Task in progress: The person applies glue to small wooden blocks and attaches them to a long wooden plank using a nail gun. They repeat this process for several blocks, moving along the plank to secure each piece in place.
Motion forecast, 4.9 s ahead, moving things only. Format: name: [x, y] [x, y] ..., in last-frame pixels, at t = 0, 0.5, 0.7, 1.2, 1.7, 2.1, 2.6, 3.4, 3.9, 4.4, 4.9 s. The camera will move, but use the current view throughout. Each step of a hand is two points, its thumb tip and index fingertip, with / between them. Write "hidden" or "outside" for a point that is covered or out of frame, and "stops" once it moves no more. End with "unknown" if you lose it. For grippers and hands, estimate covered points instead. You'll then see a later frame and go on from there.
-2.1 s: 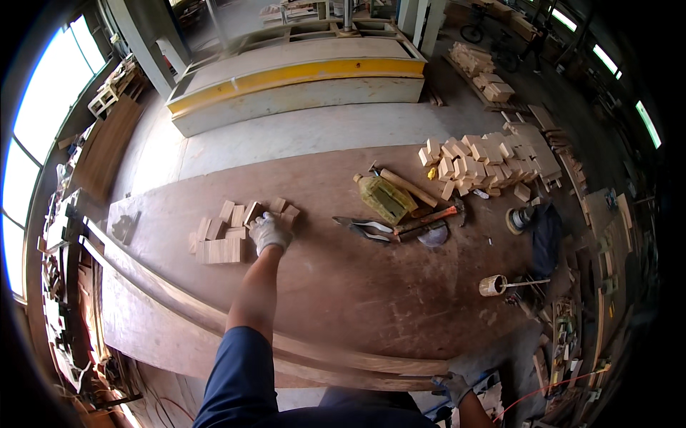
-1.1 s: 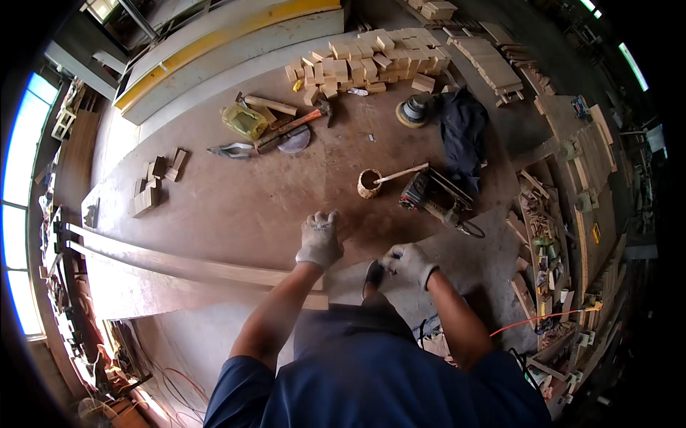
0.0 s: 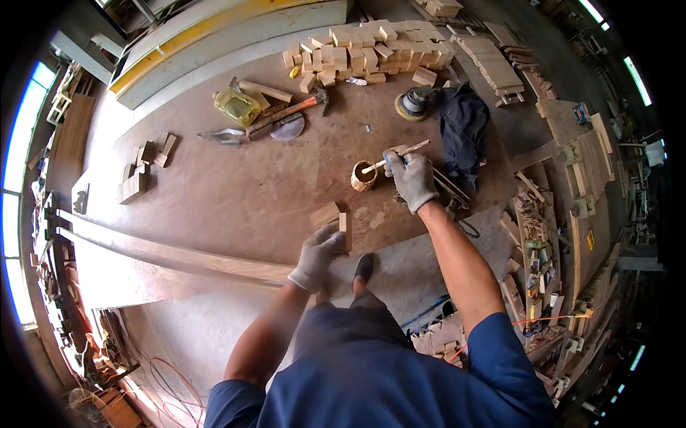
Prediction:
small wooden block: [344, 230] [345, 213] [348, 207] [346, 202] [353, 195] [355, 200] [351, 198] [351, 199] [347, 202] [343, 203] [339, 197]
thin wooden glue stick: [396, 156] [404, 157] [409, 161] [413, 164] [414, 178] [413, 176] [407, 202] [410, 196] [422, 191] [423, 193] [411, 235]
left hand: [340, 233]/[344, 224] [337, 223]/[347, 216] [338, 215]/[351, 209] [329, 204]/[352, 205] [337, 198]/[356, 196] [336, 200]/[359, 196] [333, 199]/[353, 197] [335, 200]/[354, 195] [330, 207]/[350, 198] [332, 212]/[349, 202] [330, 207]/[345, 196]
right hand: [387, 153]/[387, 158] [399, 151]/[396, 155] [405, 154]/[402, 161] [417, 152]/[410, 159] [426, 165]/[415, 170] [426, 167]/[416, 168] [418, 192]/[408, 193] [422, 187]/[412, 186] [431, 184]/[420, 183] [430, 188]/[421, 184] [413, 229]/[407, 228]

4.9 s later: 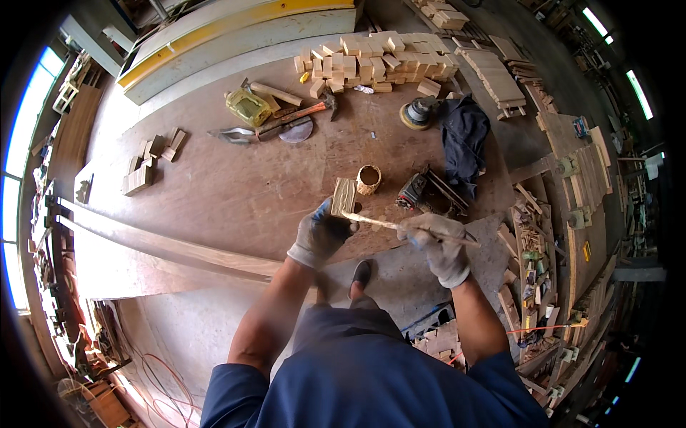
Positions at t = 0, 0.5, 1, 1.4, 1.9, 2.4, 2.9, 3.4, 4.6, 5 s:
small wooden block: [343, 198] [344, 203] [342, 197] [342, 195] [342, 196] [347, 207] [344, 208] [314, 219] [279, 291] [293, 282]
thin wooden glue stick: [413, 229] [419, 204] [411, 240] [414, 235] [412, 222] [422, 196] [417, 201] [411, 167] [399, 159] [399, 159]
long wooden plank: [169, 260] [169, 260] [169, 260] [169, 260] [169, 260] [169, 260] [169, 260] [169, 260] [176, 273] [189, 265]
left hand: [334, 207]/[349, 197] [326, 204]/[348, 199] [325, 199]/[343, 193] [325, 197]/[344, 193] [323, 197]/[344, 192] [351, 223]/[350, 208] [347, 222]/[350, 208] [292, 222]/[318, 214] [280, 306]/[274, 284] [287, 294]/[287, 271]
right hand: [414, 227]/[408, 227] [428, 201]/[419, 198] [417, 243]/[411, 238] [417, 238]/[412, 234] [415, 224]/[408, 221] [428, 196]/[420, 191] [426, 194]/[415, 193] [406, 162]/[401, 165] [313, 277]/[318, 279] [313, 281]/[313, 280]

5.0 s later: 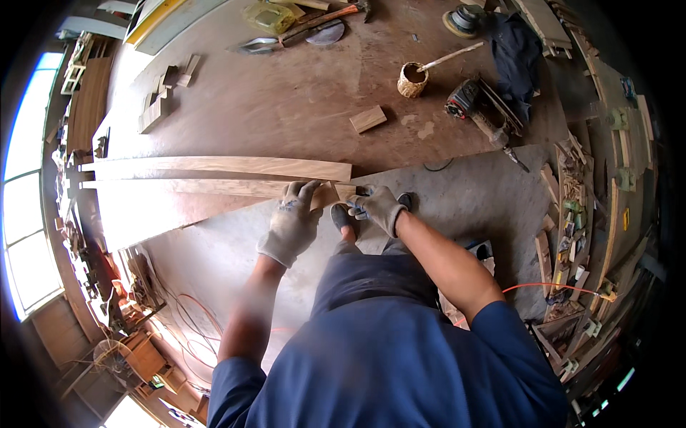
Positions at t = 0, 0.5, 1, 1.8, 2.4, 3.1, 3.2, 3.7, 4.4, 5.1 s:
small wooden block: [326, 196] [340, 201] stops
gray and red pneumatic nail gun: [480, 111] [480, 111] [480, 111] [480, 111] [480, 111] [480, 111] [480, 111] [480, 111] [479, 110] [407, 216]
long wooden plank: [207, 186] [216, 188] [217, 188] [217, 189] [214, 189] [211, 187] [209, 190] [214, 191] [222, 186] [223, 189]
left hand: [319, 210]/[319, 182] [326, 211]/[338, 188] [329, 210]/[342, 188] [340, 206]/[345, 193] [340, 205]/[343, 196] [336, 208]/[342, 194] [336, 204]/[341, 195] [346, 201]/[346, 204] [336, 207]/[344, 195] [337, 210]/[342, 191]
right hand: [349, 197]/[349, 197] [350, 208]/[345, 201] [358, 211]/[351, 203] [344, 208]/[353, 211] [346, 208]/[352, 209] [346, 202]/[350, 206] [345, 203]/[349, 207] [427, 144]/[432, 146] [477, 120]/[480, 102] [403, 232]/[403, 222]

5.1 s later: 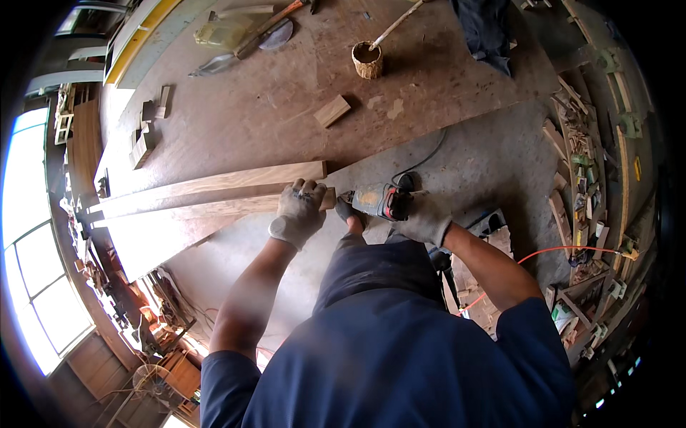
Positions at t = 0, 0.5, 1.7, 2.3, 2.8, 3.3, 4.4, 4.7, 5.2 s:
gray and red pneumatic nail gun: [391, 202] [386, 206] [389, 204] [364, 162] [277, 166] [271, 178] [269, 187] [265, 169] [456, 105]
long wooden plank: [207, 210] [206, 210] [202, 211] [177, 227] [175, 232] [178, 235] [180, 235] [174, 232] [176, 224]
left hand: [321, 208]/[323, 188] [321, 208]/[324, 189] [321, 207]/[324, 189] [337, 199]/[335, 183] [357, 189]/[353, 187] [353, 184]/[349, 175] [352, 192]/[351, 180] [353, 188]/[353, 185] [321, 195]/[321, 191]
right hand: [392, 220]/[390, 209] [380, 219]/[380, 202] [390, 218]/[388, 205] [380, 183]/[376, 169] [296, 180]/[295, 163] [284, 182]/[295, 167] [281, 187]/[292, 174] [284, 187]/[293, 171] [456, 124]/[471, 115]

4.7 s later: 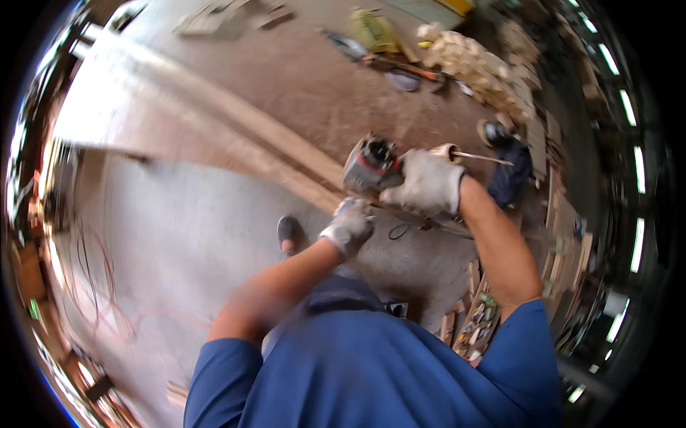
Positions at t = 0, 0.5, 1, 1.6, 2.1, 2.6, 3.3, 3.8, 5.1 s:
small wooden block: [400, 166] [400, 166] [400, 166] [399, 165] [411, 172] [440, 182] [418, 167] [426, 161] [443, 168]
thin wooden glue stick: [482, 158] [482, 158] [482, 158] [482, 158] [482, 158] [482, 158] [481, 161] [486, 170] [499, 180]
gray and red pneumatic nail gun: [386, 173] [473, 222] [466, 195] [480, 198] stops
long wooden plank: [220, 131] [238, 128] [237, 125] [211, 116] [246, 108] [251, 100] stops
left hand: [366, 226]/[365, 223] [342, 214]/[342, 210] [332, 218]/[338, 205] [316, 217]/[323, 211] [344, 214]/[348, 190] [434, 188]/[429, 188] [397, 153]/[408, 164] [406, 150]/[417, 159] [424, 157]/[434, 166]
right hand: [388, 197]/[389, 189] [458, 231]/[466, 231] [451, 208]/[465, 192] [400, 182]/[404, 164] [408, 185]/[396, 181] [425, 200]/[411, 197] [470, 156]/[465, 157] [478, 164]/[473, 165] [497, 177]/[488, 175]

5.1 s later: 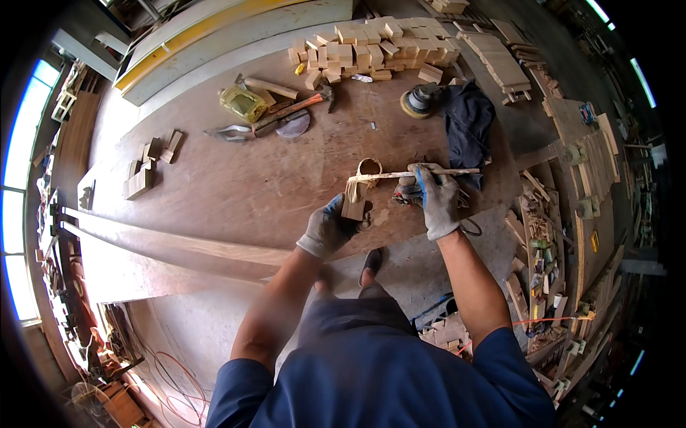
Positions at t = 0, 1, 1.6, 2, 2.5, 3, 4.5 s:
small wooden block: [354, 200] [348, 201] [346, 202] [343, 198] [340, 197] [340, 193] [334, 211]
thin wooden glue stick: [417, 173] [412, 197] [420, 188] [415, 198] [410, 207] [410, 222] [417, 163]
left hand: [339, 194]/[359, 192] [333, 196]/[351, 192] [346, 209]/[354, 198] [344, 207]/[350, 196] [346, 209]/[347, 196] [323, 191]/[342, 187] [315, 207]/[338, 204]
right hand: [421, 166]/[412, 169] [410, 193]/[403, 191] [423, 184]/[414, 181] [418, 191]/[409, 190] [409, 205]/[402, 202] [411, 218]/[403, 217] [412, 157]/[408, 160]

